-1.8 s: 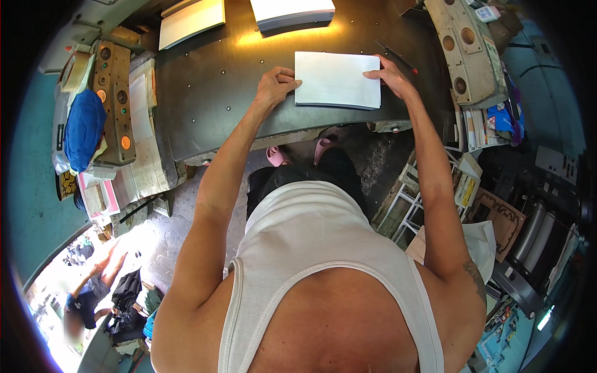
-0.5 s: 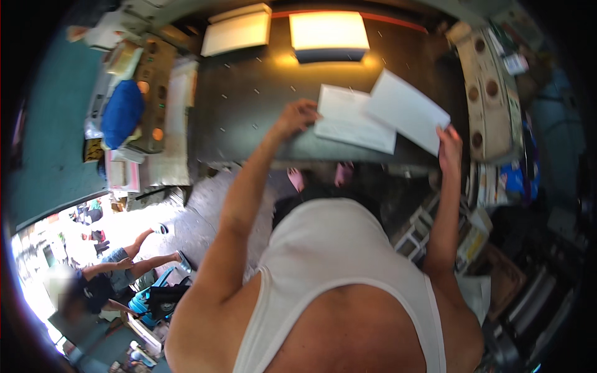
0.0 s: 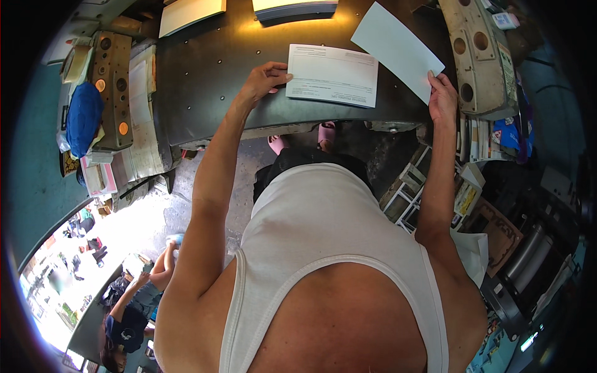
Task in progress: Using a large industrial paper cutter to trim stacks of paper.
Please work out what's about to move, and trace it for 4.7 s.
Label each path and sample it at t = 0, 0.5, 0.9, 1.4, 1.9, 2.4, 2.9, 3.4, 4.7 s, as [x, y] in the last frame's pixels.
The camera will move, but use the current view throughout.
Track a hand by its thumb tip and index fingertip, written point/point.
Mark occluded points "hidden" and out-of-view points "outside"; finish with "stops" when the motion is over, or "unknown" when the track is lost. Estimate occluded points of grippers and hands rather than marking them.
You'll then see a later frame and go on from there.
stack of white printed forms: [332, 76] [334, 78] [331, 77] [332, 77] [329, 76] [331, 76] [333, 76] [333, 77] [289, 53]
blank white cover sheet: [397, 51] [336, 73] [333, 73] [333, 73] [330, 73] [332, 73] [334, 73] [333, 74] [294, 52]
left hand: [292, 76]/[287, 68] [292, 76]/[288, 68] [291, 76]/[289, 68] [297, 102]/[282, 70] [298, 99]/[290, 78] [295, 98]/[286, 80] [296, 92]/[281, 76] [300, 93]/[287, 77] [183, 28]/[177, 34]
right hand: [431, 72]/[431, 71] [376, 69]/[378, 68] [372, 69]/[375, 70] [371, 70]/[375, 70] unknown

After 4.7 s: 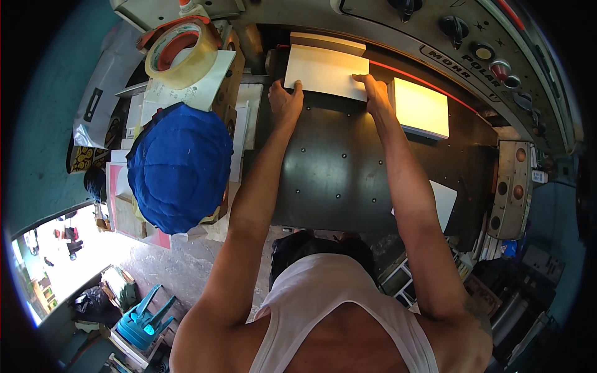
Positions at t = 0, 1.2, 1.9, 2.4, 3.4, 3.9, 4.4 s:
stack of pink and yellow forms: [326, 73] [327, 71] [328, 89] [325, 140] [322, 154] stops
cream and yellow cover sheets: [326, 71] [327, 69] [328, 87] [325, 140] [322, 155] stops
thin black knife with red tip: [465, 187] [465, 187] [465, 187] [465, 187] [456, 170] [447, 156] [314, 116]
left hand: [299, 82]/[283, 81] [297, 79]/[283, 79] [295, 98]/[280, 95] [292, 151]/[275, 141] [307, 141]/[311, 126] [289, 125]/[313, 88] [291, 128]/[310, 93]
right hand: [354, 76]/[354, 80] [348, 77]/[352, 75] [349, 97]/[349, 96] [346, 152]/[349, 147] [463, 190]/[469, 184] [450, 161]/[449, 151] [337, 122]/[329, 113]

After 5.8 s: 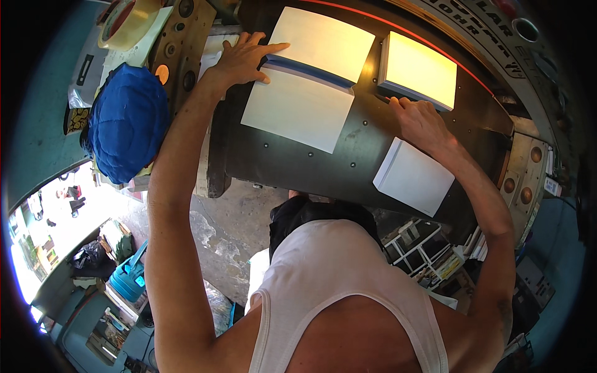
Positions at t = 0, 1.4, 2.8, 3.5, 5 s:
stack of pink and yellow forms: [298, 107] [298, 107] [298, 107] [293, 120] [306, 126]
cream and yellow cover sheets: [298, 109] [298, 109] [298, 109] [290, 116] [304, 119]
thin black knife with red tip: [385, 99] [384, 93] [442, 191] [468, 203] hidden
left hand: [262, 80]/[285, 46] [262, 80]/[286, 43] [283, 146]/[279, 117] [289, 160]/[292, 141] [288, 158]/[299, 139]
right hand: [402, 112]/[396, 103] [404, 110]/[398, 102] [431, 190]/[430, 184] [467, 205]/[462, 209] [421, 205]/[427, 189]

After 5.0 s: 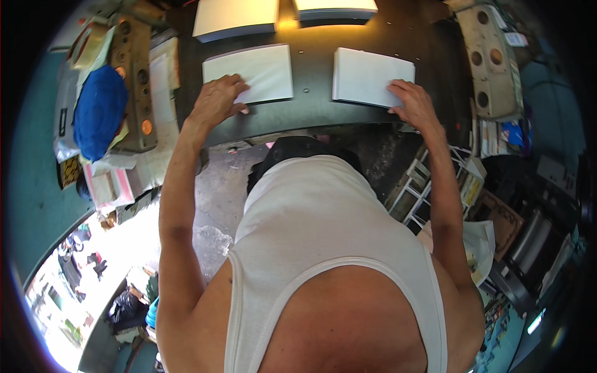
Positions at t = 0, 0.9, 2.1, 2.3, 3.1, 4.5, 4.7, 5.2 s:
blank white cover sheet: [374, 76] [374, 71] [380, 64] [383, 62] [399, 51] [389, 56] stops
cream and yellow cover sheets: [248, 75] [246, 68] [247, 66] [247, 67] [248, 66] [233, 58] stops
left hand: [244, 107]/[246, 88] [234, 93]/[241, 83] [237, 96]/[241, 84] [236, 95]/[240, 84] [235, 93]/[240, 81] [218, 81]/[212, 87] stops
right hand: [397, 108]/[392, 88] [400, 95]/[399, 91] [401, 86]/[405, 92] [403, 85]/[406, 91] [418, 77]/[418, 81] [411, 80]/[411, 83] stops

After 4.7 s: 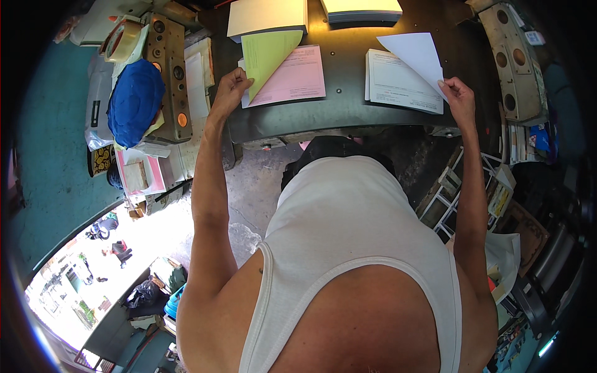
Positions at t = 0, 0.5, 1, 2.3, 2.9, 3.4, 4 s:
cream and yellow cover sheets: [267, 58] [264, 57] [265, 57] [255, 56] [256, 55] [260, 57] [265, 61]
right hand: [440, 82]/[440, 85] [440, 82]/[440, 85] [441, 81]/[441, 84] [438, 81]/[440, 83] [440, 77]/[442, 80] [440, 76]/[442, 79] [429, 87]/[432, 85]

